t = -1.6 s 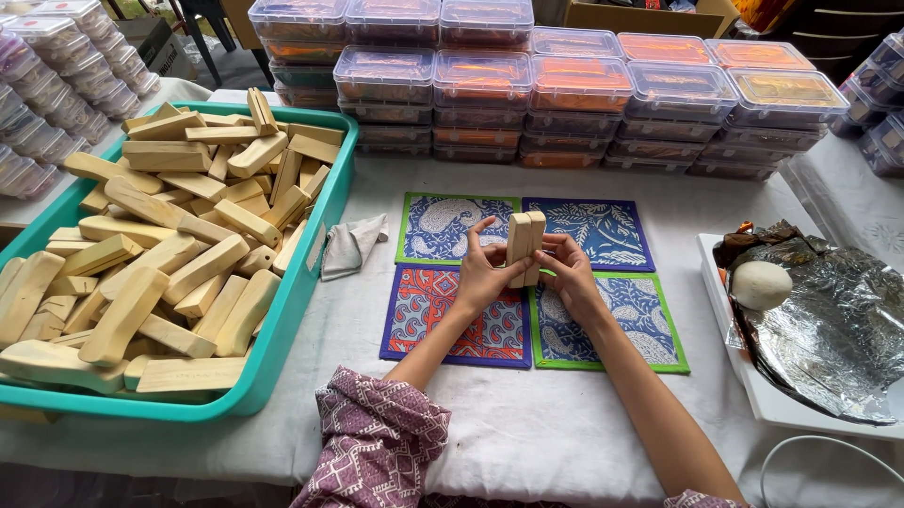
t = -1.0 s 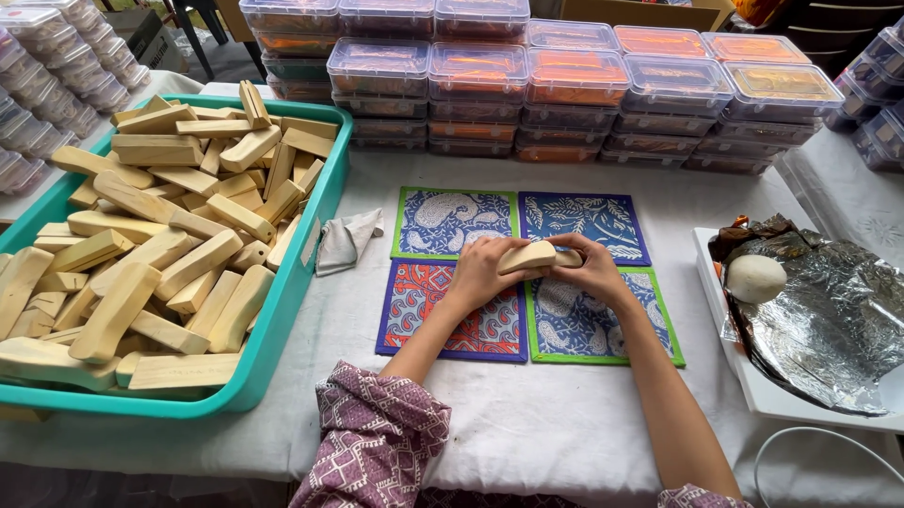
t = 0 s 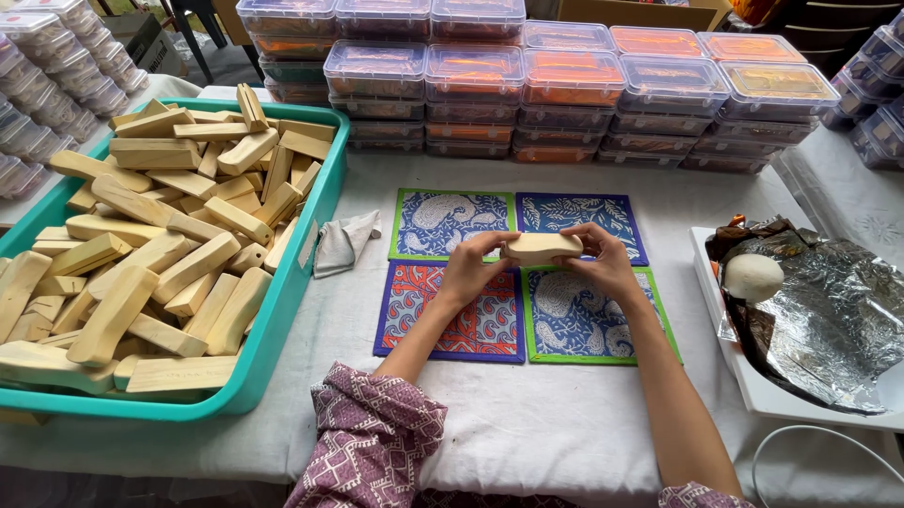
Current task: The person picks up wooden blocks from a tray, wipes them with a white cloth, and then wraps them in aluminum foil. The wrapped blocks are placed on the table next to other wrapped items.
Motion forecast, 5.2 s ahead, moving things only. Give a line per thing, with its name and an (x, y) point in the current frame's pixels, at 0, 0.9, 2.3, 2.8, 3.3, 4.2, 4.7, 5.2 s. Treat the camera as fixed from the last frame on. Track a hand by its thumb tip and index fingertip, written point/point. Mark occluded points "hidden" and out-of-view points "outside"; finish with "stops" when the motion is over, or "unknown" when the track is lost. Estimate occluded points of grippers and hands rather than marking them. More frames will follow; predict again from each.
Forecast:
bunch of pale wooden blocks: (542, 248) (526, 246) (525, 252) (527, 249) (529, 246) (523, 245) (521, 249) (583, 213)
silver and copper foil sheet: (821, 320) (821, 320) (840, 318) hidden hidden (527, 197) (467, 210) (500, 250)
left hand: (514, 263)/(520, 234) (498, 257)/(498, 230) (507, 254)/(496, 233) (508, 253)/(497, 232) (511, 253)/(496, 223) (493, 205)/(478, 183) (451, 205)/(409, 195) (490, 238)/(435, 203)
right hand: (556, 263)/(561, 235) (543, 262)/(547, 232) (903, 283)/outside unknown

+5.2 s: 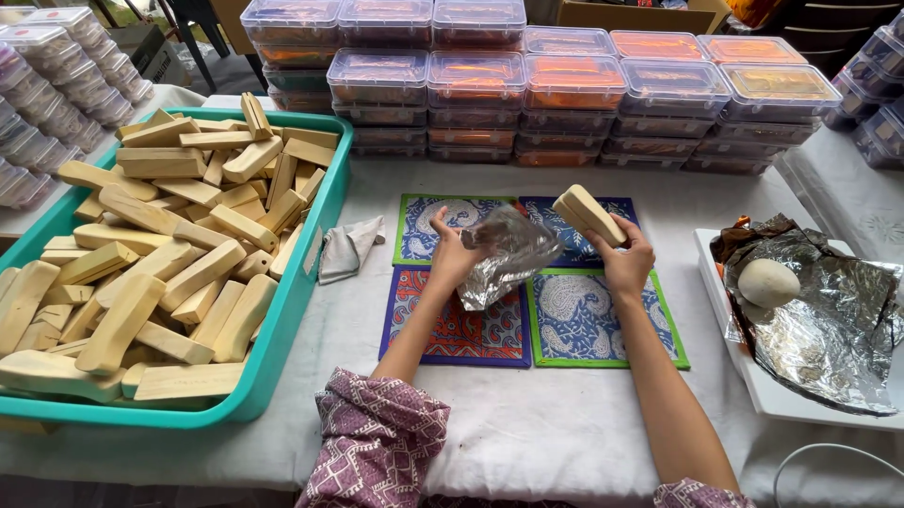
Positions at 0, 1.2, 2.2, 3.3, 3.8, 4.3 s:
bunch of pale wooden blocks: (589, 217) (542, 269) (534, 271) (533, 275) (536, 271) (537, 267)
silver and copper foil sheet: (506, 255) (529, 230) (530, 229) (532, 230) (515, 230) (517, 231)
left hand: (496, 243)/(440, 209) (525, 288)/(528, 241) (529, 287)/(517, 257) (486, 230)/(458, 192) (536, 286)/(526, 245) (528, 281)/(525, 248)
right hand: (585, 234)/(606, 215) (547, 276)/(547, 252) (542, 293)/(546, 250) (542, 294)/(548, 255) (546, 292)/(546, 253) (544, 288)/(545, 242)

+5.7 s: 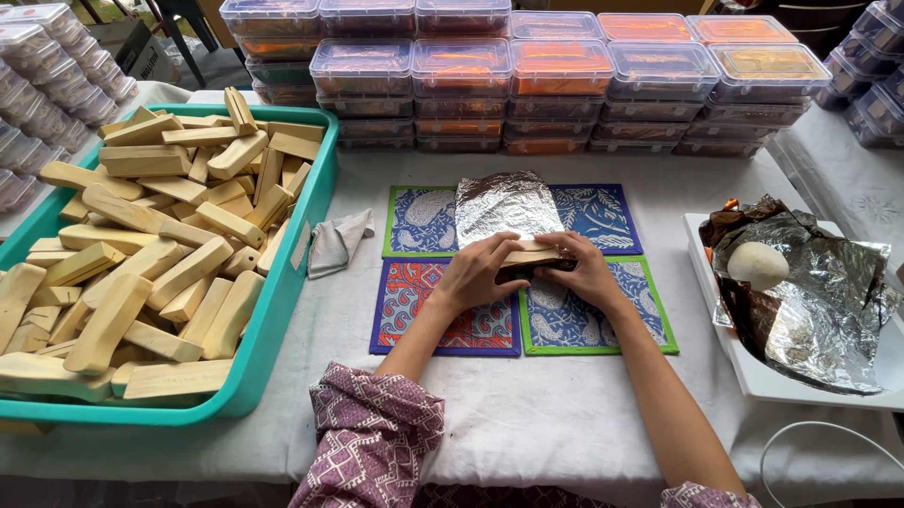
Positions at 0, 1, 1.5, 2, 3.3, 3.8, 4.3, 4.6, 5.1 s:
silver and copper foil sheet: (508, 222) (513, 242) (516, 243) (517, 243) (518, 244) (521, 242) (520, 243) (520, 242) (520, 250)
left hand: (523, 277)/(513, 253) (512, 261)/(507, 250) (511, 257)/(509, 240) (510, 251)/(509, 238) (536, 279)/(523, 265) (533, 276)/(525, 259) (534, 273)/(526, 257) (525, 278)/(526, 250) (519, 283)/(519, 250)
right hand: (536, 275)/(534, 238) (541, 262)/(543, 257) (544, 256)/(544, 259) (546, 256)/(542, 260) (560, 239)/(564, 227) (536, 290)/(531, 254) (536, 290)/(537, 252) stops

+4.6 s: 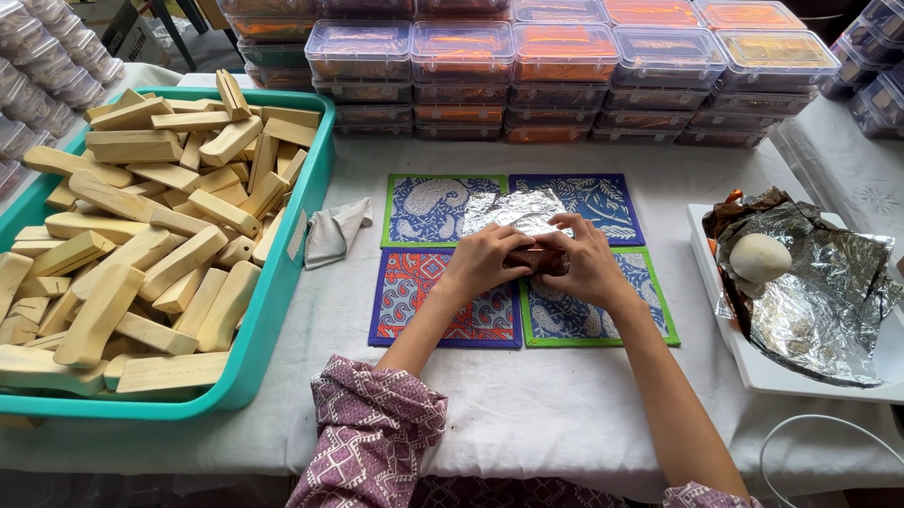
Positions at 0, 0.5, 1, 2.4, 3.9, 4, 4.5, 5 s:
silver and copper foil sheet: (523, 231) (523, 239) (521, 242) (516, 248) (517, 250) (518, 249) (522, 251) (518, 265)
left hand: (528, 268)/(528, 240) (522, 273)/(522, 239) (519, 281)/(517, 244) (503, 253)/(489, 215) (502, 250)/(499, 237) (502, 250)/(499, 235) (503, 252)/(501, 232) (502, 253)/(507, 242)
right hand: (541, 280)/(536, 239) (541, 277)/(539, 237) (543, 285)/(541, 242) (544, 288)/(544, 241) (542, 285)/(540, 246) (542, 285)/(541, 246) (545, 257)/(585, 196) (548, 262)/(541, 248)

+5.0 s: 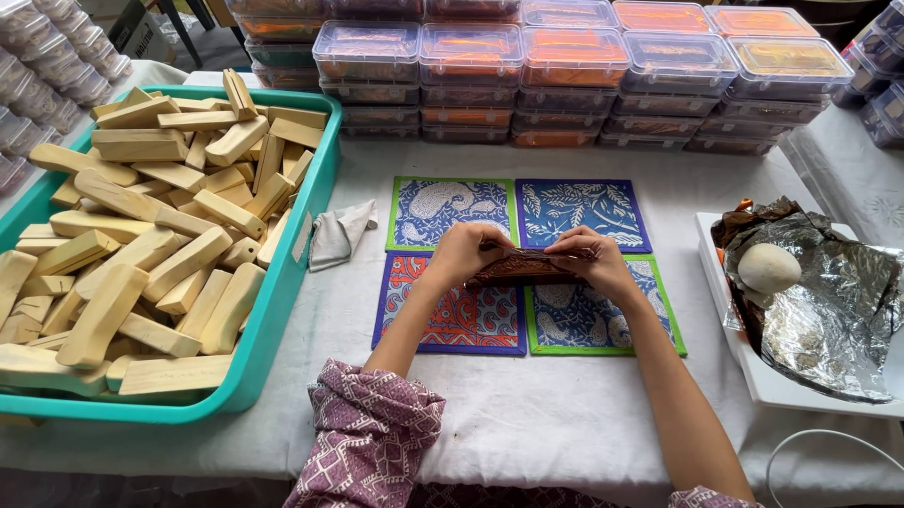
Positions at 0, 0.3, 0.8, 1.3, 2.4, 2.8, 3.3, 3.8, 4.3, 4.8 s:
silver and copper foil sheet: (523, 267) (532, 265) (524, 265) (520, 256) (537, 254) (539, 254) (537, 254) (530, 252) (522, 254) (526, 261)
left hand: (507, 255)/(512, 244) (519, 283)/(523, 247) (506, 261)/(512, 249) (474, 233)/(489, 221) (513, 261)/(509, 242) (514, 261)/(512, 240) (514, 260)/(510, 243) (513, 262)/(512, 242) (474, 228)/(478, 219) (512, 258)/(509, 243)
right hand: (553, 264)/(547, 251) (554, 263)/(546, 250) (557, 265)/(545, 236) (554, 247)/(547, 236) (579, 222)/(577, 220) (598, 234)/(589, 214) (584, 246)/(578, 236) (547, 266)/(546, 246) (548, 262)/(548, 249) (551, 260)/(549, 243)

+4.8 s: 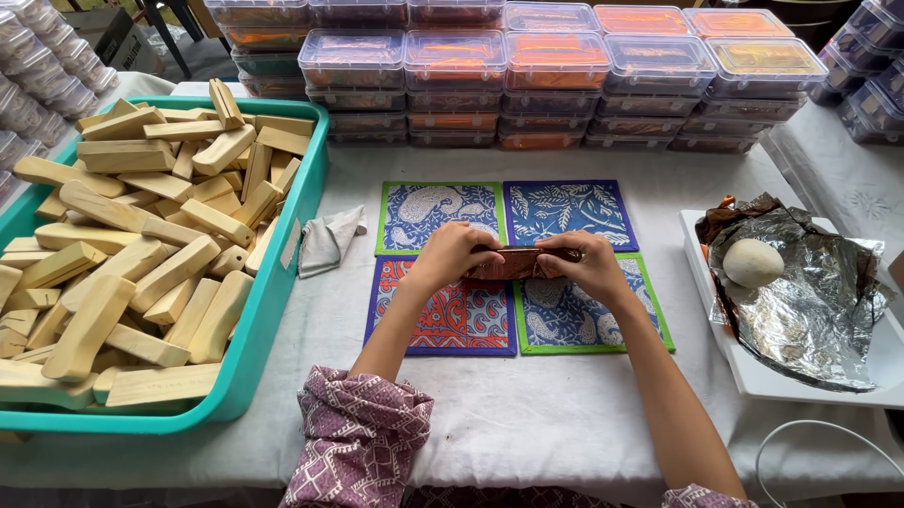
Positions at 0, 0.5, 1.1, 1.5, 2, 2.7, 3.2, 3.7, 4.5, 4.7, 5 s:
silver and copper foil sheet: (516, 262) (514, 260) (522, 239) (529, 191) (514, 227) (525, 217) (520, 223) (508, 152) stops
left hand: (502, 260)/(498, 245) (491, 248)/(493, 244) (495, 263)/(496, 226) (498, 215)/(502, 176) (489, 245)/(490, 207) (508, 234)/(494, 193) (496, 223)/(487, 219) (424, 187)/(411, 189) (221, 331)/(200, 282) (215, 330)/(198, 292) (214, 326)/(203, 283)
right hand: (541, 261)/(538, 245) (535, 281)/(535, 237) (537, 259)/(540, 222) (550, 213)/(549, 177) (535, 250)/(537, 210) (551, 240)/(556, 196) (545, 221)/(554, 205) (482, 260)/(492, 232) (491, 260)/(501, 229) stops

